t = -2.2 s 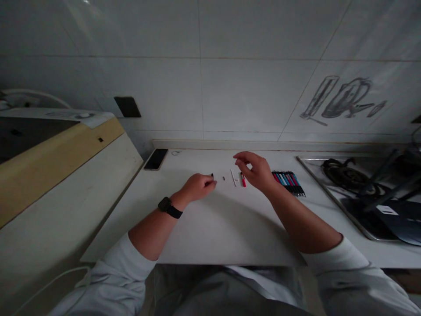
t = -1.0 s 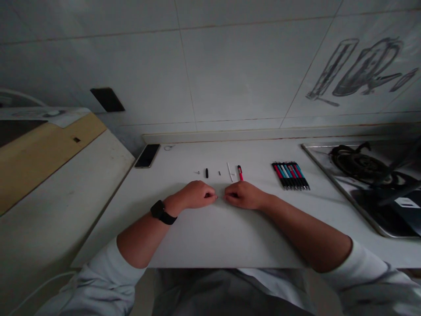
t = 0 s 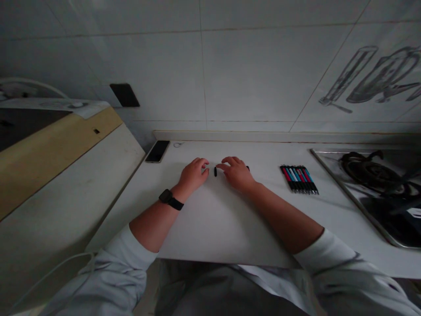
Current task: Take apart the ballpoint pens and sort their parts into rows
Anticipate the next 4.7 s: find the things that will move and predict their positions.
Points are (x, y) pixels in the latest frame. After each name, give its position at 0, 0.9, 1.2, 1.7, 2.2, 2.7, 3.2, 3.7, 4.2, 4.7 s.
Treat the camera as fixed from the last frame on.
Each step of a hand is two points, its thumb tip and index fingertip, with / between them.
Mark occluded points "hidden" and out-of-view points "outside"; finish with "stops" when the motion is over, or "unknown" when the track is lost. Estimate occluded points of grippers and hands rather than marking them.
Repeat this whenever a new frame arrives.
black pen grip section: (215, 172) (234, 168) (235, 170) (232, 175) (232, 176) (230, 176) (231, 176) (229, 175) (229, 175) (226, 178)
left hand: (207, 170)/(209, 165) (212, 173)/(213, 172) (223, 172)/(222, 169) (225, 177)/(224, 175) (226, 178)/(225, 176) (225, 178)/(225, 177) (225, 176)/(225, 175) (224, 176)/(224, 175) (224, 177)/(224, 176) (222, 180)/(222, 179)
right hand: (226, 171)/(216, 167) (235, 171)/(232, 168) (237, 174)/(234, 172) (236, 178)/(232, 175) (235, 178)/(231, 177) (234, 178)/(233, 178) (235, 179)/(233, 175) (234, 177)/(232, 177) (234, 176)/(232, 175) (245, 170)/(237, 166)

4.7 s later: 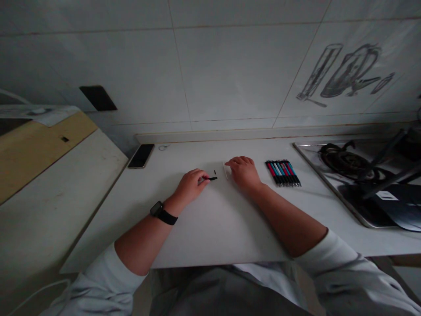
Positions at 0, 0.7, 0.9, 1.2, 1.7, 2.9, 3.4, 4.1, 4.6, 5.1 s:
black pen grip section: (212, 178) (209, 171) (210, 172) (211, 173) (213, 176) (212, 172) stops
right hand: (232, 168)/(224, 165) (219, 178)/(213, 180) (217, 181)/(217, 183) (221, 173)/(220, 174) (220, 174)/(217, 174) (218, 182)/(214, 185) (212, 189)/(212, 191) (217, 186)/(218, 187) (228, 169)/(225, 171) (227, 169)/(223, 172)

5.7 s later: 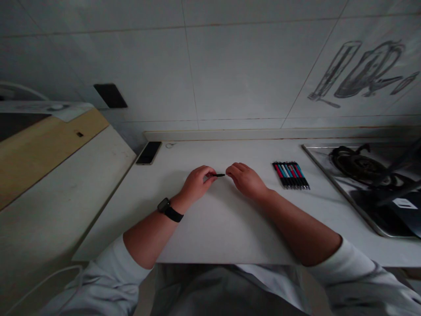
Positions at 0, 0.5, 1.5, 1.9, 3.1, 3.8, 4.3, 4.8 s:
black pen grip section: (220, 175) (221, 176) (224, 193) (224, 193) (224, 193) (224, 193) (224, 193) (220, 175)
red pen barrel: hidden hidden (233, 164) (220, 177) (220, 174) (222, 176) (237, 161) (244, 162)
thin white ink refill: (227, 174) (230, 176) (236, 194) (236, 194) (236, 194) (236, 194) (236, 194) (230, 173)
left hand: (216, 177)/(215, 176) (216, 178)/(217, 177) (219, 182)/(218, 171) (219, 181)/(220, 178) (216, 180)/(218, 178) (218, 181)/(219, 180) (223, 193)/(222, 183) (216, 179)/(216, 177)
right hand: (230, 174)/(226, 176) (237, 177)/(224, 170) (240, 165)/(236, 165) (226, 178)/(223, 177) (233, 169)/(230, 169) (228, 173)/(226, 170) (240, 159)/(240, 159) (239, 164)/(238, 164)

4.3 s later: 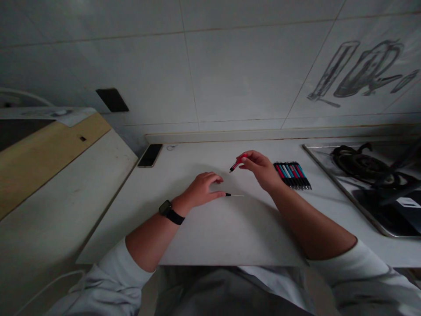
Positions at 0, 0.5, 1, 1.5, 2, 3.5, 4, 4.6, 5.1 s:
black pen grip section: (228, 195) (221, 176) (218, 173) (221, 177) stops
red pen barrel: (237, 162) (245, 163) (242, 167) (235, 176) (234, 178) stops
thin white ink refill: (237, 196) (231, 174) (228, 170) (227, 177) hidden hidden hidden hidden hidden
left hand: (224, 195)/(223, 184) (217, 180)/(218, 178) (214, 177)/(214, 175) (217, 180)/(217, 178) stops
right hand: (240, 160)/(240, 160) (240, 165)/(238, 165) (237, 169)/(235, 169) (232, 178)/(230, 177) (230, 180)/(229, 180) stops

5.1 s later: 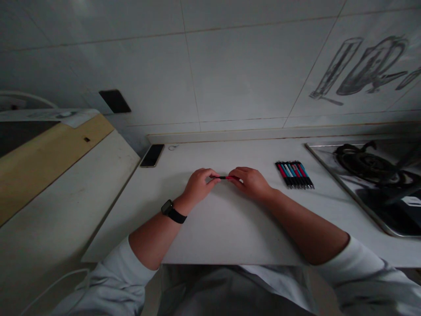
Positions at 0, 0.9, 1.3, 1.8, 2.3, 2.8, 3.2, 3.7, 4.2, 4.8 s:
black pen grip section: (223, 177) (224, 178) (220, 174) (250, 172) (252, 172) (260, 165) (292, 152) (287, 170) (284, 182) (282, 183)
red pen barrel: (234, 178) (234, 179) (233, 168) (253, 158) (255, 157) (265, 149) (302, 138) (288, 154) (280, 170) (278, 171)
silver pen tip cone: hidden hidden hidden (248, 180) (249, 179) (256, 173) (287, 160) hidden hidden hidden
left hand: (219, 180)/(219, 178) (221, 180)/(219, 180) (219, 179)/(218, 174) (217, 176)/(224, 176) (218, 177)/(224, 179) (220, 178)/(225, 181) (220, 179)/(224, 182) (221, 180)/(224, 183) (222, 182)/(224, 184) (222, 183)/(223, 186)
right hand: (230, 179)/(229, 179) (230, 182)/(229, 184) (238, 166)/(239, 164) (253, 151)/(256, 147) (256, 149)/(259, 145) (268, 142)/(273, 137) (305, 130)/(311, 125) (284, 148)/(288, 143) (273, 163)/(273, 159) (275, 165)/(274, 161)

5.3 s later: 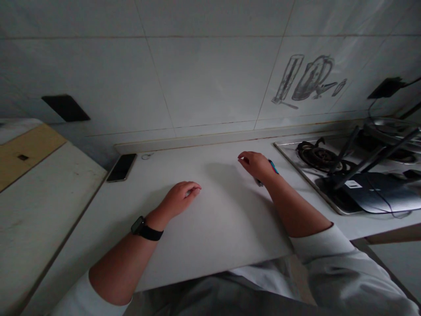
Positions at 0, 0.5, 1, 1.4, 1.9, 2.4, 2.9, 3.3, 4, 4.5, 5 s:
left hand: (199, 189)/(201, 190) (196, 187)/(198, 189) (193, 185)/(196, 188) (192, 184)/(195, 187) (198, 186)/(200, 189) (213, 184)/(213, 187) (212, 189)/(211, 194) (212, 189)/(211, 194) (212, 190)/(214, 192) (214, 191)/(216, 188) (215, 191)/(216, 188)
right hand: (240, 160)/(238, 159) (217, 186)/(212, 187) (216, 188)/(212, 191) (217, 187)/(213, 190) (216, 190)/(213, 192) (221, 184)/(220, 188) (219, 187)/(218, 191) (220, 189)/(217, 192) (219, 189)/(217, 191) (268, 150)/(274, 146) (252, 167)/(266, 166)

